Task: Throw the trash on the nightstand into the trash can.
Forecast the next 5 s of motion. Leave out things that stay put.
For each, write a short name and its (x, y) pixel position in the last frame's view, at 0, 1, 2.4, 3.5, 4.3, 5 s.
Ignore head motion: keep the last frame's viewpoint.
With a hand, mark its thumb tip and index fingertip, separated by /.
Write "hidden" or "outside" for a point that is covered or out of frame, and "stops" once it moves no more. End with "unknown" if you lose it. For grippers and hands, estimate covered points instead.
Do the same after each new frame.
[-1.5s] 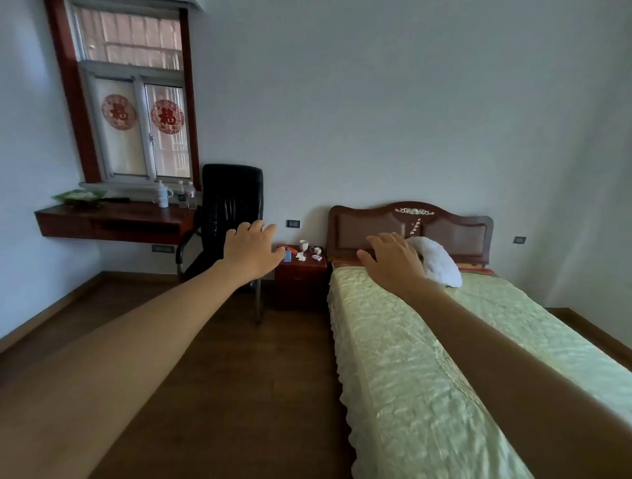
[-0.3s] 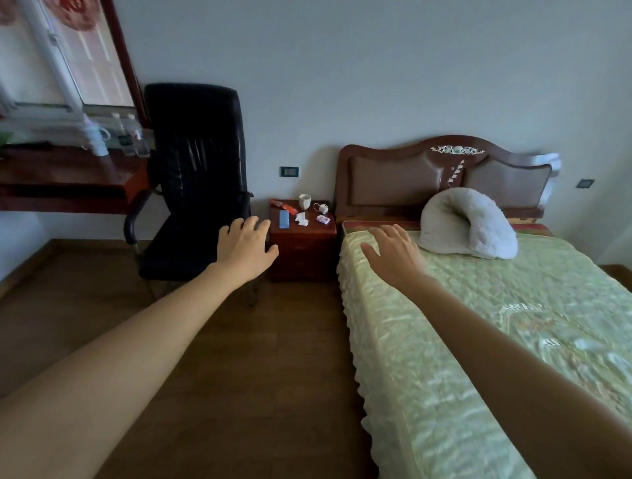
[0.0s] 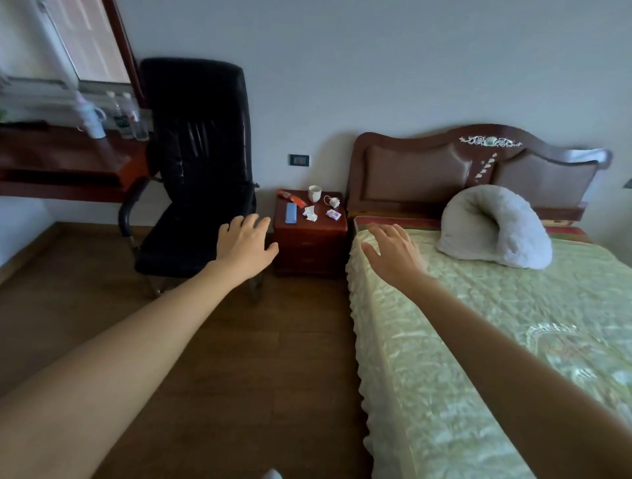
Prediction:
red snack wrapper: (291, 198) (291, 198) (291, 198) (291, 197) (298, 187) (332, 190)
crumpled white tissue: (310, 212) (310, 212) (310, 212) (313, 206) (326, 198) (364, 215)
left hand: (276, 242)/(265, 216) (281, 183)/(276, 173) (291, 186)/(288, 182) (292, 203)/(298, 195) (299, 189)/(304, 183) (331, 195)/(338, 187)
right hand: (365, 241)/(372, 226) (327, 180)/(332, 178) (316, 187)/(320, 188) (311, 209)/(317, 204) (321, 200)/(331, 196) (357, 215)/(374, 213)

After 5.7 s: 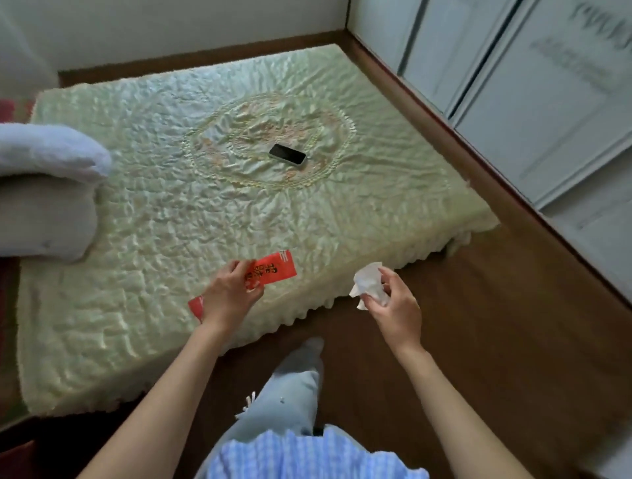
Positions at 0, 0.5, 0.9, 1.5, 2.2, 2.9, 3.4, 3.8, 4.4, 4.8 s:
red snack wrapper: (247, 279) (380, 187) (476, 189) (563, 175) (565, 121) (537, 115) (499, 122) (477, 139) (461, 171) (458, 173)
crumpled white tissue: (369, 283) (470, 241) (554, 263) (627, 236) (614, 153) (554, 128) (506, 135) (475, 153) (448, 189) (443, 191)
left hand: (262, 287)/(253, 262) (388, 198)/(391, 176) (478, 199)/(483, 183) (569, 184)/(564, 171) (571, 127)/(564, 115) (544, 116)/(530, 113) (506, 121)/(493, 122) (483, 139)/(474, 141) (467, 170)/(458, 174) (463, 171)/(456, 176)
right hand: (361, 297)/(378, 270) (465, 241)/(491, 227) (556, 253)/(587, 247) outside outside (580, 110)/(577, 99) (525, 112)/(520, 106) (493, 131)/(484, 127) (462, 169)/(455, 168) (465, 161)/(461, 162)

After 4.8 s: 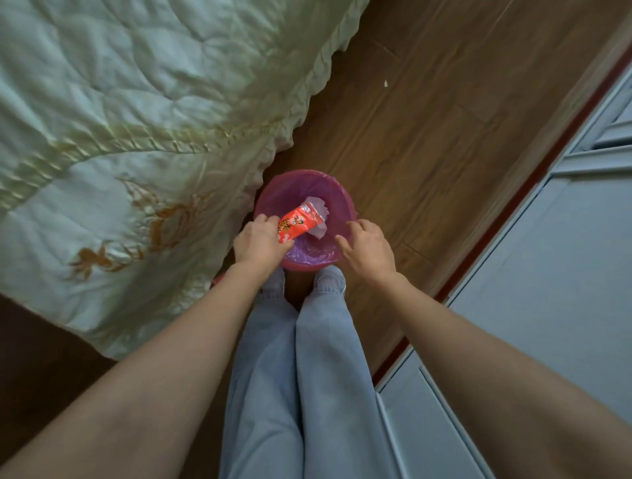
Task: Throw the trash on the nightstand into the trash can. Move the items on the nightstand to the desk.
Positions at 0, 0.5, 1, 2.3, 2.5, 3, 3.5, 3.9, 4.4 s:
red snack wrapper: (288, 228) (301, 219) (274, 263) hidden hidden hidden hidden hidden hidden
left hand: (292, 240)/(276, 228) (304, 227)/(288, 207) (255, 265)/(225, 223) unknown
right hand: (338, 235)/(349, 226) (347, 245)/(358, 228) (356, 271)/(370, 227) unknown

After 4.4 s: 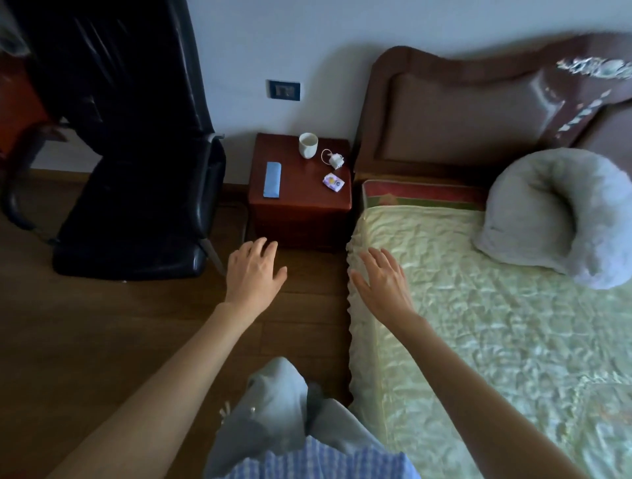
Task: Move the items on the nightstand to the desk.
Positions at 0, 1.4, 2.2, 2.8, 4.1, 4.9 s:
blue rectangular case: (273, 180) (273, 180) (273, 177) (279, 177) (152, 252) outside
white charger with cable: (335, 160) (335, 160) (334, 160) (334, 165) (219, 189) outside
left hand: (284, 267)/(271, 242) (280, 150)/(268, 142) (282, 185)/(263, 174) (287, 184)/(270, 175) (169, 249)/(137, 259) outside
right hand: (354, 270)/(362, 252) (327, 141)/(330, 146) (331, 161)/(334, 156) (331, 167)/(334, 158) (221, 201)/(208, 182) outside

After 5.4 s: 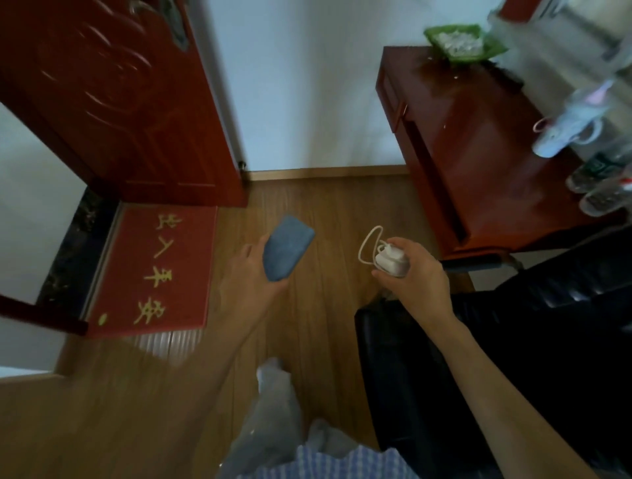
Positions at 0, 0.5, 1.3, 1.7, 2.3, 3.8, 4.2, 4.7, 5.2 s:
blue rectangular case: (285, 250) (309, 128) (372, 69) (383, 64) (406, 55) (421, 55) stops
white charger with cable: (390, 259) (378, 147) (420, 79) (428, 68) (436, 59) (454, 74) (457, 82) (489, 107) (522, 114)
left hand: (289, 274)/(273, 241) (298, 142)/(297, 132) (373, 68)/(366, 57) (381, 65)/(380, 51) (397, 53)/(407, 42) (418, 65)/(436, 60) (432, 88)/(448, 88) (454, 112)/(473, 109) (454, 112)/(472, 110)
right hand: (373, 274)/(388, 243) (362, 156)/(381, 135) (407, 85)/(423, 73) (416, 73)/(432, 63) (424, 62)/(441, 55) (443, 75)/(460, 72) (448, 81)/(466, 80) (480, 105)/(498, 107) (511, 113)/(527, 113)

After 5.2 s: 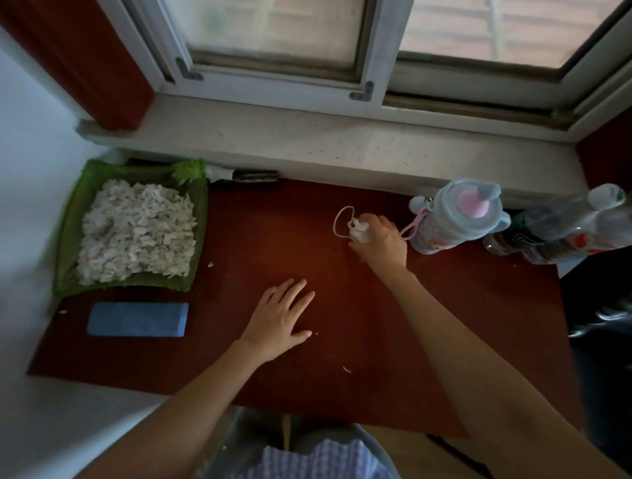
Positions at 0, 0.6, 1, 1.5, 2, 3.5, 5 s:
white charger with cable: (359, 230) (348, 220) (355, 223) (355, 223) (355, 223) hidden hidden
left hand: (312, 330)/(311, 290) (311, 332)/(309, 293) (312, 325)/(312, 287) (302, 333)/(312, 299) outside/(398, 442) outside outside
right hand: (352, 245)/(361, 223) (340, 238)/(356, 207) (348, 264)/(371, 242) (368, 396)/(396, 387) outside outside outside

